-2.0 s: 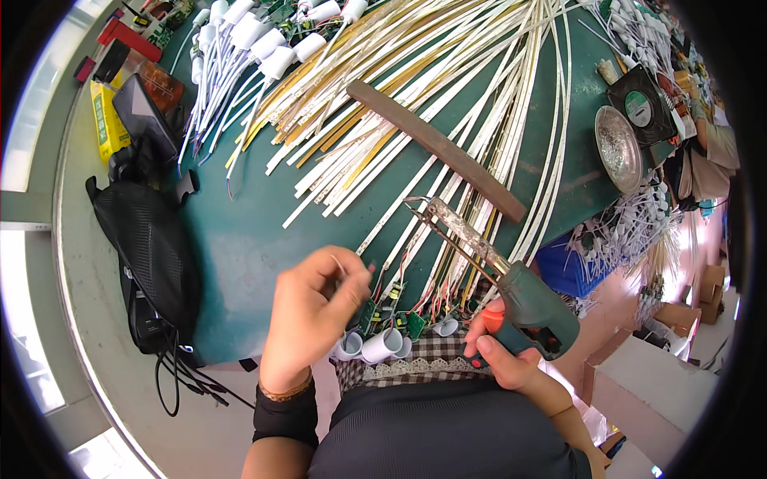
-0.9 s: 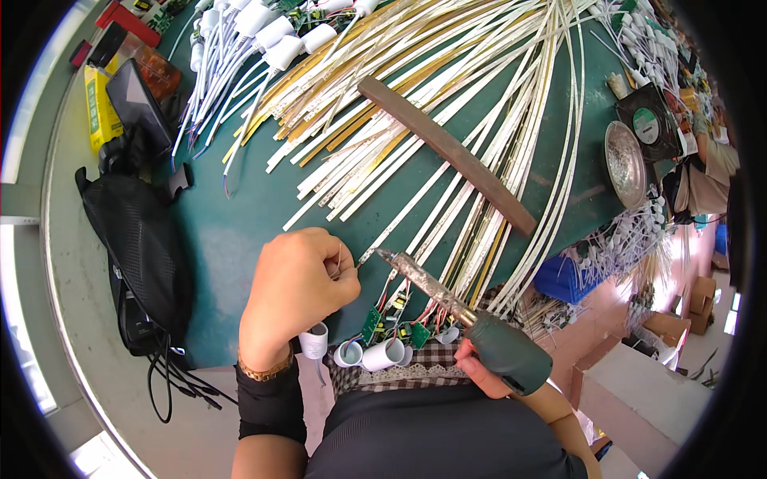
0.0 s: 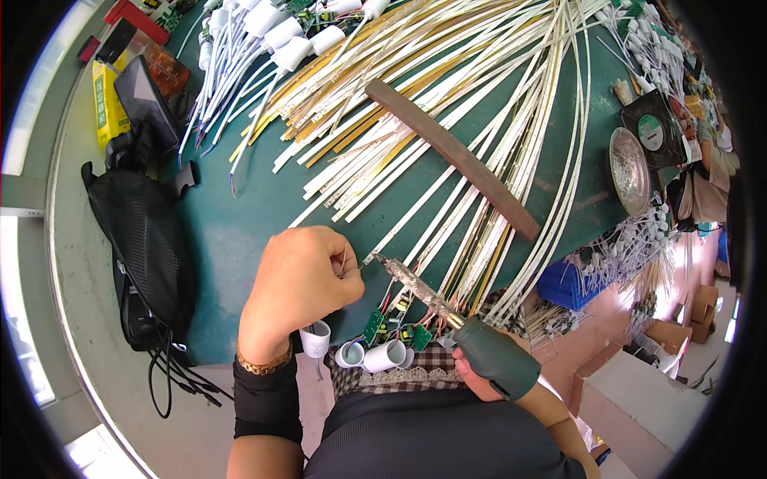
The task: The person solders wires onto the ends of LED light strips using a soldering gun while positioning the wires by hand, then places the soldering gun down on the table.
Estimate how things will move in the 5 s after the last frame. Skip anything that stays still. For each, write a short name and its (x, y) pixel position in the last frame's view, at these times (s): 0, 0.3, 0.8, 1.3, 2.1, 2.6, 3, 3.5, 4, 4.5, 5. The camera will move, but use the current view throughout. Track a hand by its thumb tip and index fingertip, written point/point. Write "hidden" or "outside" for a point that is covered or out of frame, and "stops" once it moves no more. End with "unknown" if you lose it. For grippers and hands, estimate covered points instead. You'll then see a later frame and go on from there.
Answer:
green soldering gun: (477, 341) (490, 336) (484, 333) (481, 330) (479, 333) (480, 334) (474, 337) (492, 330) (501, 334) stops
right hand: (457, 367)/(455, 348) (465, 359)/(462, 345) (466, 357)/(460, 339) (468, 363)/(462, 334) (465, 364)/(469, 327) (460, 366)/(460, 344) (458, 368)/(455, 347) (458, 367)/(456, 342) (463, 364)/(463, 342) (466, 359)/(464, 340) (477, 351)/(477, 346)

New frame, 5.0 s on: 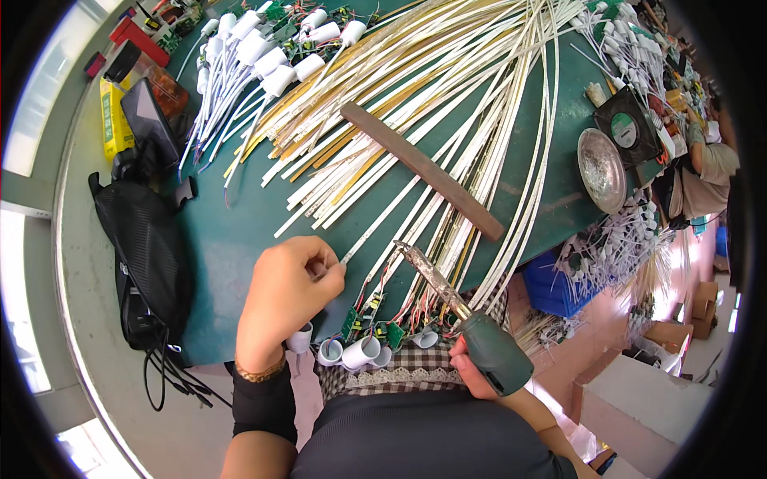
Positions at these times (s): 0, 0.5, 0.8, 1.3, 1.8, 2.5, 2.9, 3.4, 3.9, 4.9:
green soldering gun: (483, 334) (482, 336) (479, 338) (459, 338) (442, 327) (465, 322) (460, 324) (456, 328) (455, 325) (497, 313)
white cap with circuit board and wires: (301, 335) (296, 337) (297, 339) (299, 341) (296, 332) (290, 327) (290, 325) (289, 326) (287, 334) (296, 332)
left hand: (332, 276)/(326, 275) (319, 266)/(312, 260) (324, 267)/(321, 264) (332, 270)/(329, 269) (329, 269)/(327, 265) (326, 269)/(323, 267) (327, 269)/(322, 266) (325, 271)/(323, 267) (329, 269)/(324, 265) (285, 75)/(280, 66)
right hand: (457, 353)/(457, 348) (454, 356)/(454, 349) (450, 353)/(450, 348) (438, 362)/(434, 346) (427, 361)/(429, 342) (439, 359)/(438, 345) (440, 358)/(439, 341) (438, 356)/(437, 343) (438, 353)/(438, 342) (468, 349)/(460, 329)

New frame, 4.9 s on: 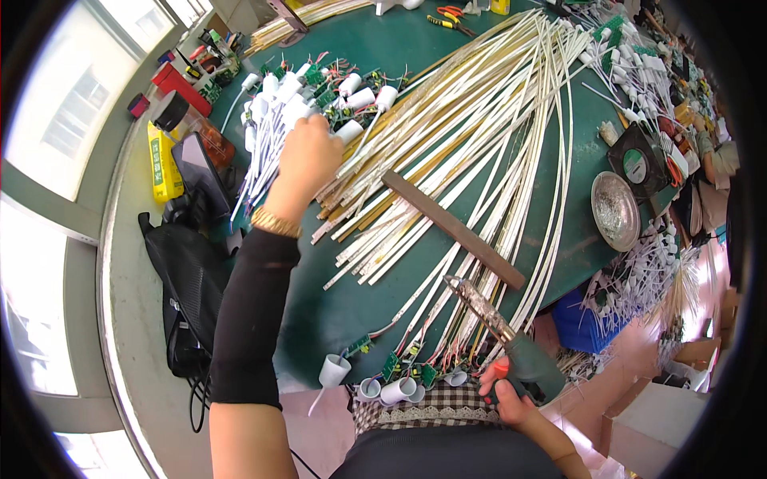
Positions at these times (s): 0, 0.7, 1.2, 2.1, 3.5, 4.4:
green soldering gun: (521, 353) (507, 356) (503, 357) (511, 269) (493, 258) (469, 258)
white cap with circuit board and wires: hidden (328, 332) (305, 343) (390, 325) (386, 323) (373, 328)
left hand: (331, 139)/(325, 131) (330, 307)/(309, 302) (354, 327)/(350, 317) (413, 289)/(404, 290) (417, 318)/(417, 312) (420, 316)/(417, 313)
right hand: (494, 386)/(488, 369) (486, 385)/(474, 379) (481, 386)/(472, 379) (461, 331)/(475, 289) (438, 320)/(461, 276) (432, 322)/(440, 292)

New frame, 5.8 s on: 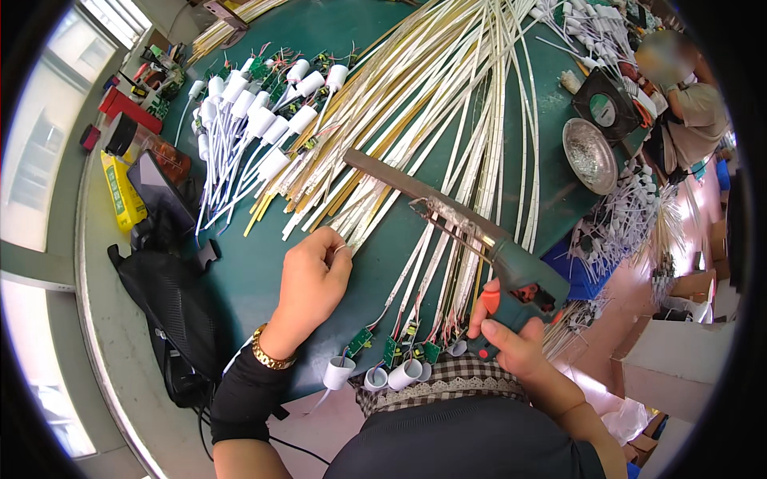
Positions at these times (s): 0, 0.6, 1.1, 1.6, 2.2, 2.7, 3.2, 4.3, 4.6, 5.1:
green soldering gun: (511, 266) (490, 270) (489, 273) (488, 275) (461, 303) (456, 303) (474, 294) (465, 297) stops
right hand: (485, 324)/(490, 286) (466, 330)/(465, 298) (465, 334)/(463, 300) (465, 335)/(461, 302) (455, 355)/(451, 334) (454, 350)/(448, 332) (460, 346)/(458, 330) (457, 343)/(457, 332) stops

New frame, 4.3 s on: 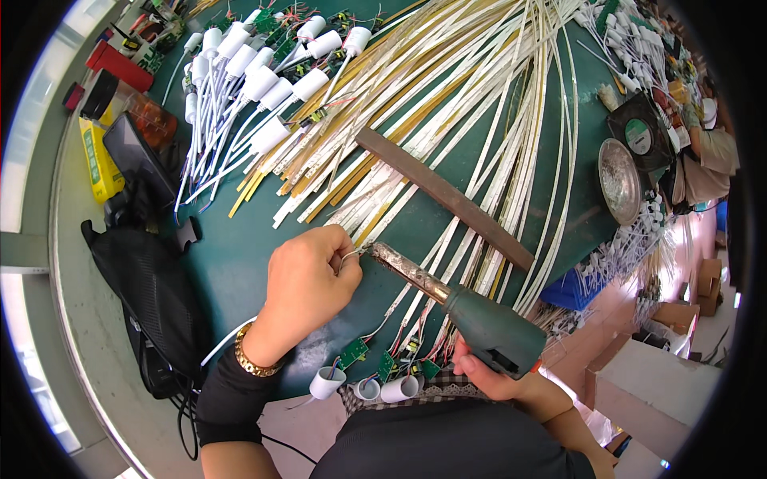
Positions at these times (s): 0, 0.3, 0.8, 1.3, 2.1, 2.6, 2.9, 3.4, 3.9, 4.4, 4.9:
green soldering gun: (472, 313) (467, 312) (466, 312) (468, 311) (474, 304) (485, 315) (487, 310) (485, 305) (514, 302) (505, 285) (494, 328)
white cap with circuit board and wires: (292, 299) (292, 299) (290, 300) (290, 300) (291, 295) (284, 296) (281, 296) (279, 292) (282, 322) (282, 328) (282, 329)
white LED strip: (407, 193) (407, 193) (407, 193) (407, 193) (407, 193) (407, 193) (404, 194) (401, 196) (428, 213) stops
left hand: (346, 259)/(340, 256) (347, 259)/(342, 256) (346, 258)/(342, 258) (348, 257)/(343, 255) (345, 256)/(340, 253) (345, 254)/(339, 254) (346, 256)/(337, 254) (347, 253)/(336, 252) (358, 292)/(346, 294) (357, 293)/(354, 288) (359, 304)/(353, 303)
right hand: (458, 361)/(458, 348) (456, 360)/(460, 357) (458, 358)/(461, 353) (456, 361)/(458, 346) (460, 356)/(460, 333) (462, 361)/(460, 337) (462, 358)/(465, 342) (463, 355)/(460, 337) (484, 358)/(482, 328) (484, 345)/(476, 313) (471, 378)/(464, 341)

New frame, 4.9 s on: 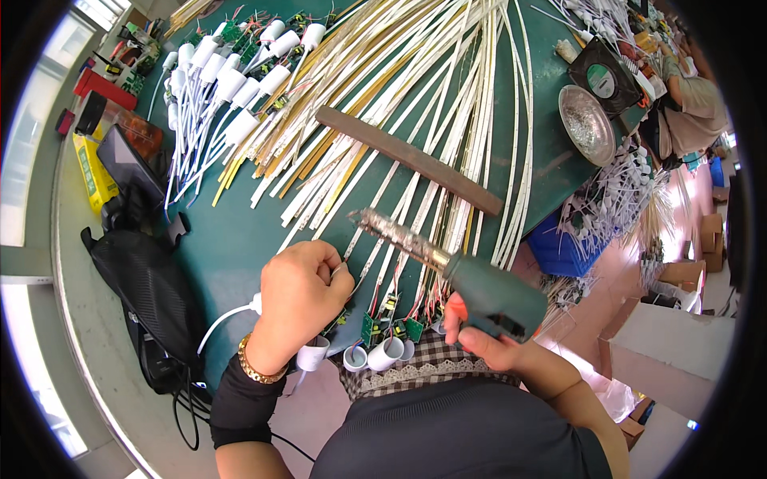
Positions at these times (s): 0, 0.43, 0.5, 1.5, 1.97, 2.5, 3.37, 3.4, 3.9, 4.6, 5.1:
green soldering gun: (475, 280) (459, 311) (455, 312) (477, 302) (480, 291) (472, 292) (471, 285) (471, 285) (467, 301) (476, 302) (474, 306)
right hand: (458, 336)/(446, 297) (450, 351)/(445, 331) (447, 351)/(442, 330) (458, 348)/(451, 318) (461, 336)/(458, 327) (456, 339)/(457, 331) (458, 331)/(456, 322) (458, 331)/(456, 321) (456, 345)/(451, 329) (458, 348)/(446, 319) (461, 350)/(447, 323)

